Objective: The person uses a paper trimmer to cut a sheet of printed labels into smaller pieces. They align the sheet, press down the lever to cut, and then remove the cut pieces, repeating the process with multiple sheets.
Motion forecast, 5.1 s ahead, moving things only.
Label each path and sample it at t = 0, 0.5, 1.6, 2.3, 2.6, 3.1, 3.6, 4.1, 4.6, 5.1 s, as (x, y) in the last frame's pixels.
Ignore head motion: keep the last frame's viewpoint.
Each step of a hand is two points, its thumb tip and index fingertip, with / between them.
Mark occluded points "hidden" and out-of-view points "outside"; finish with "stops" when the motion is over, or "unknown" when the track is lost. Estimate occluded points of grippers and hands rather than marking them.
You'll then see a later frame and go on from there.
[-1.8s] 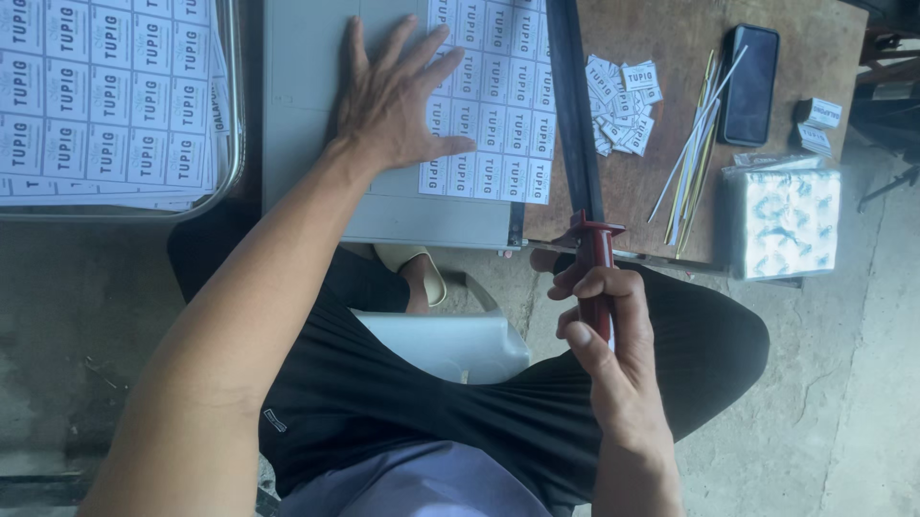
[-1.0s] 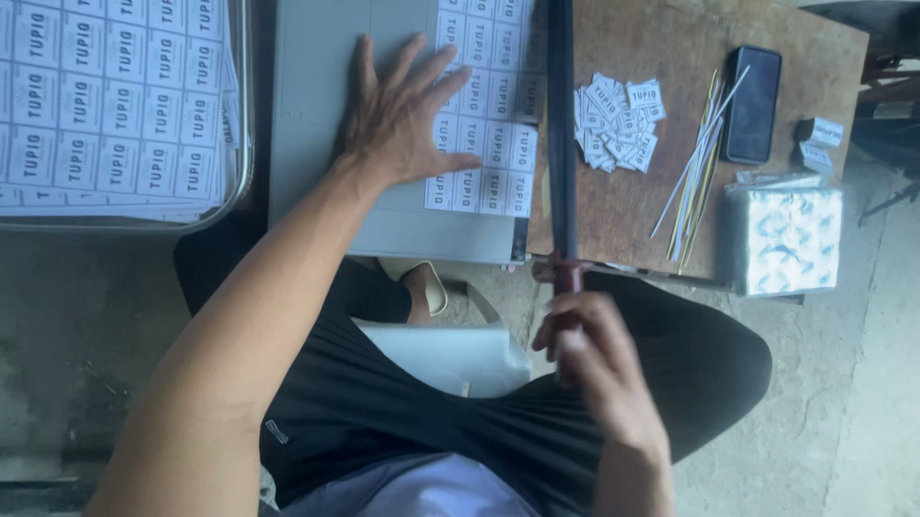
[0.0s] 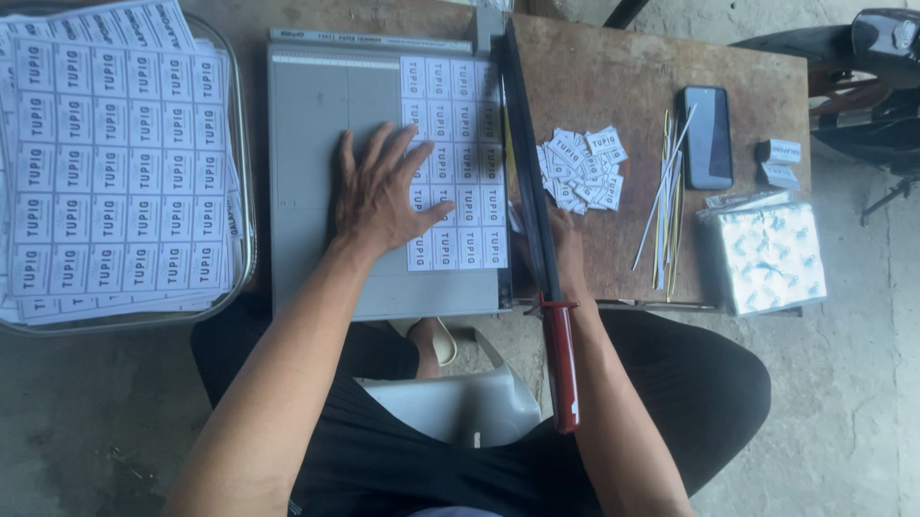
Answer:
paper trimmer blade lever with red handle: (542, 251) (542, 251) (542, 251) (542, 251) (542, 251) (542, 251) (542, 251) (542, 251) (567, 220) (550, 206)
sheet of printed TUPIG labels: (454, 164) (455, 167) (464, 163) (469, 158) (470, 158) (470, 159) (471, 158) (474, 166) (468, 148) (472, 144)
small cut TUPIG label: hidden hidden (546, 96) (546, 96) (546, 96) (546, 96) (546, 96) (581, 136) hidden hidden
small cut TUPIG label: hidden hidden hidden (532, 160) (531, 143) (550, 143) hidden hidden hidden hidden
left hand: (450, 210)/(428, 144) (452, 212)/(430, 147) (461, 208)/(440, 144) (467, 209)/(444, 146) (467, 207)/(446, 144) (467, 208)/(445, 146) (473, 207)/(450, 144) (467, 208)/(447, 135) (452, 200)/(437, 121) (460, 196)/(441, 117)
right hand: (521, 234)/(521, 201) (513, 226)/(517, 203) (520, 258)/(520, 235) (511, 181)/(537, 162) (522, 176)/(533, 161) (549, 157)/(565, 155) (535, 145)/(563, 95) (590, 155)/(584, 124) (617, 320)/(590, 262) (543, 353)/(544, 302)

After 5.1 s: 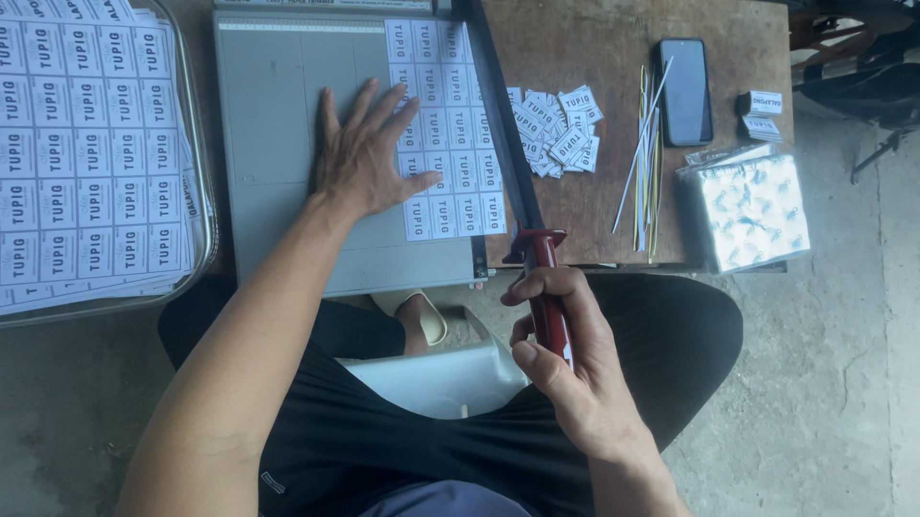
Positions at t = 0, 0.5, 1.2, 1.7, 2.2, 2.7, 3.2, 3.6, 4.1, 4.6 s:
paper trimmer blade lever with red handle: (523, 194) (521, 192) (516, 198) (516, 199) (510, 200) (503, 208) (497, 212) (507, 211) (503, 203) (519, 198)
left hand: (437, 186)/(412, 104) (441, 187)/(414, 102) (440, 182)/(412, 98) (440, 184)/(413, 99) (441, 183)/(413, 98) (440, 187)/(410, 98) (440, 195)/(408, 99) (440, 194)/(411, 99) (440, 192)/(407, 103) (432, 163)/(405, 107)
right hand: (521, 351)/(522, 296) (529, 355)/(524, 297) (524, 356)/(522, 305) (526, 358)/(523, 306) (526, 359)/(523, 307) (521, 354)/(518, 311) (523, 342)/(513, 307) (529, 353)/(522, 323) (564, 326)/(544, 294) (495, 220)/(506, 218)

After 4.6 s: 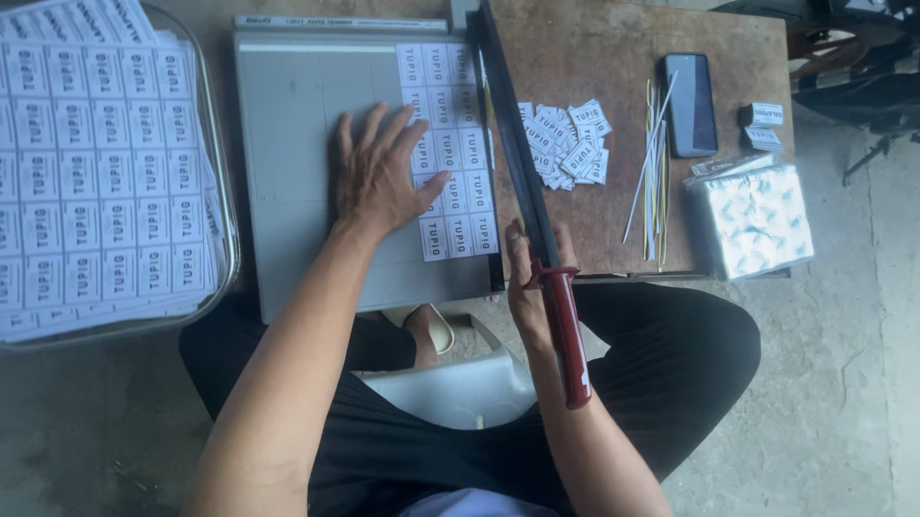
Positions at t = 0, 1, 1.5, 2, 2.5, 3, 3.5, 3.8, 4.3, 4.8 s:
paper trimmer blade lever with red handle: (538, 223) (538, 223) (538, 223) (538, 223) (538, 223) (538, 223) (538, 223) (538, 223) (538, 223) (513, 177)
sheet of printed TUPIG labels: (447, 151) (460, 146) (465, 138) (465, 137) (466, 138) (467, 138) (466, 135) (467, 138) (457, 135) (437, 133)
small cut TUPIG label: hidden (507, 66) (507, 66) (507, 66) (507, 66) (507, 66) (507, 66) (507, 66) (559, 108) hidden
small cut TUPIG label: hidden hidden (538, 109) (538, 109) (538, 109) (538, 109) (529, 110) (563, 116) hidden hidden
left hand: (447, 179)/(421, 124) (456, 170)/(441, 116) (466, 162)/(445, 110) (466, 163)/(445, 112) (467, 163)/(444, 112) (468, 164)/(444, 113) (467, 162)/(442, 113) (467, 162)/(445, 114) (459, 163)/(439, 109) (429, 184)/(413, 105)
right hand: (510, 236)/(519, 234) (520, 205)/(520, 186) (513, 176)/(523, 116) (551, 175)/(574, 139) (513, 204)/(511, 172) (591, 142)/(604, 109) (506, 119)/(511, 108) (530, 133)/(556, 83) (579, 150)/(585, 119) (553, 260)/(521, 206)

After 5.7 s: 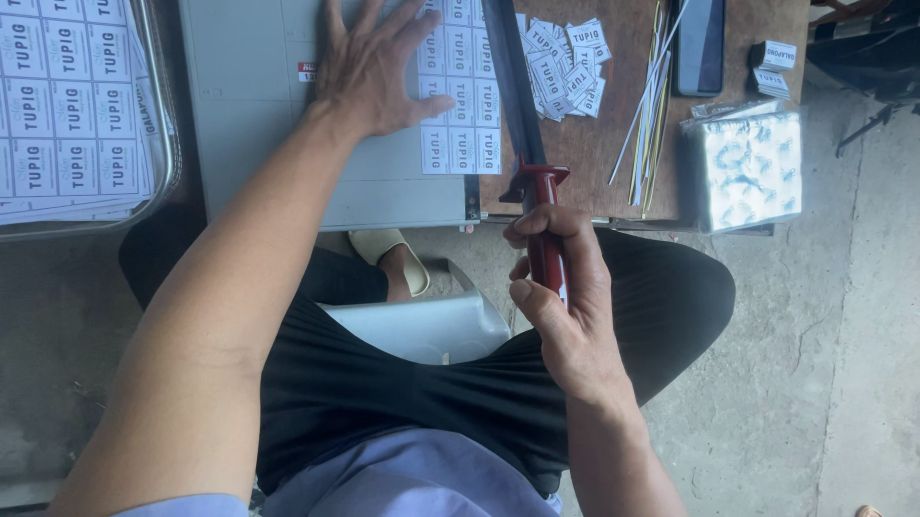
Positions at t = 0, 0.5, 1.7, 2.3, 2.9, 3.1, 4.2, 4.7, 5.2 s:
paper trimmer blade lever with red handle: (530, 141) (531, 143) (516, 150) (515, 151) (516, 149) (475, 143) (553, 145) stops
sheet of printed TUPIG labels: (460, 69) (459, 68) (458, 73) (461, 73) (461, 75) (446, 69) (473, 52) stops
left hand: (444, 113)/(430, 14) (444, 111)/(432, 9) (442, 125)/(431, 5) (444, 124)/(433, 9) (442, 125)/(434, 11) (446, 126)/(431, 1) (462, 89)/(455, 16) stops
right hand: (518, 290)/(524, 228) (522, 295)/(526, 231) (519, 295)/(520, 235) (518, 293)/(518, 235) (518, 297)/(517, 249) (459, 285)/(461, 260) (520, 128)/(529, 102) (536, 126)/(544, 106) (484, 80)/(520, 74)

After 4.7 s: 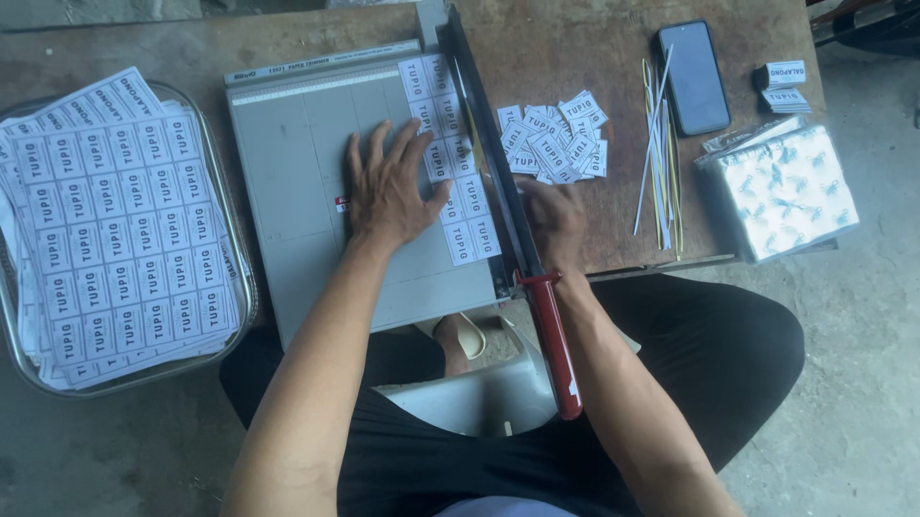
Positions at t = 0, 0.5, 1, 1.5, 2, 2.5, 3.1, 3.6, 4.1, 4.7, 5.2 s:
paper trimmer blade lever with red handle: (517, 230) (517, 230) (517, 230) (517, 230) (517, 230) (517, 230) (517, 230) (517, 230) (517, 230) (517, 230) (504, 251)
sheet of printed TUPIG labels: (450, 158) (447, 156) (451, 157) (457, 158) (461, 159) (459, 167) (450, 171) stops
small cut TUPIG label: hidden hidden (477, 132) (503, 135) (524, 127) hidden hidden hidden hidden hidden hidden
left hand: (447, 188)/(427, 134) (450, 189)/(429, 133) (448, 187)/(428, 133) (454, 189)/(435, 135) (456, 187)/(439, 139) (453, 191)/(440, 141) (446, 198)/(430, 148) (444, 197)/(430, 147) (440, 201)/(426, 152) (444, 198)/(426, 147) (452, 220)/(431, 152)
right hand: (523, 197)/(524, 179) (461, 182)/(492, 163) (502, 164)/(519, 145) (508, 145)/(499, 130) (522, 131)/(518, 106) (508, 176)/(501, 151) (500, 188)/(496, 179) (512, 179)/(515, 175) (503, 151)/(502, 122) (556, 196)/(574, 144) (572, 406)/(541, 316)

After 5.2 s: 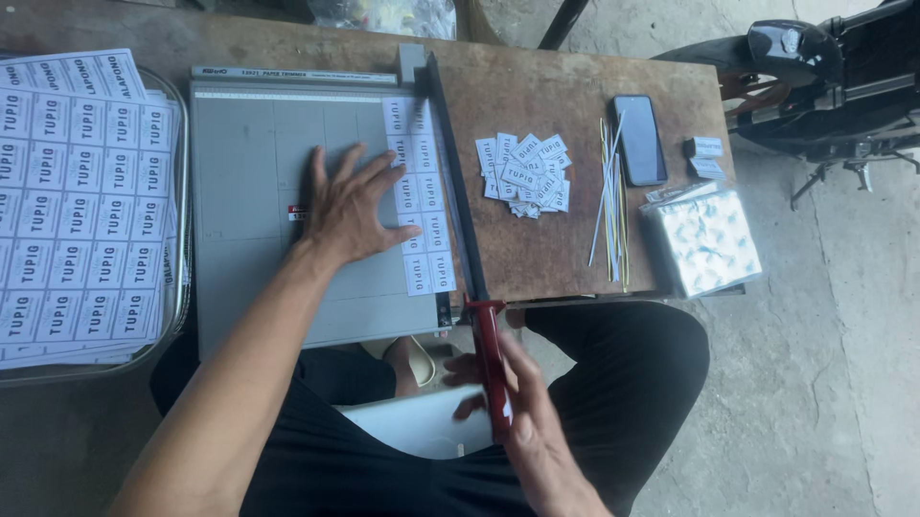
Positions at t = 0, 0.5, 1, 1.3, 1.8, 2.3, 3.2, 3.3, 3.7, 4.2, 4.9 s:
paper trimmer blade lever with red handle: (473, 258) (461, 244) (462, 245) (465, 249) (464, 246) (469, 247) (459, 226) (458, 226) (460, 226) (442, 217) (502, 218)
sheet of printed TUPIG labels: (420, 195) (440, 172) (440, 173) (440, 172) (439, 173) (439, 169) (437, 160) (433, 159) (433, 158) (417, 154) (389, 154)
left hand: (418, 238)/(404, 170) (439, 216)/(421, 148) (442, 219)/(418, 148) (442, 217)/(418, 148) (441, 217)/(416, 148) (440, 214)/(416, 146) (437, 251)/(414, 174) (437, 250)/(413, 173) (437, 252)/(412, 176) (437, 250)/(421, 170) (396, 203)/(392, 183)
right hand: (523, 422)/(499, 334) (487, 380)/(488, 358) (495, 388)/(497, 367) (495, 395)/(498, 370) (501, 390)/(506, 366) (495, 390)/(500, 367) (491, 354)/(497, 327) (490, 355)/(496, 328) (489, 353)/(493, 324) (453, 359)/(450, 348) (458, 257)/(479, 240)

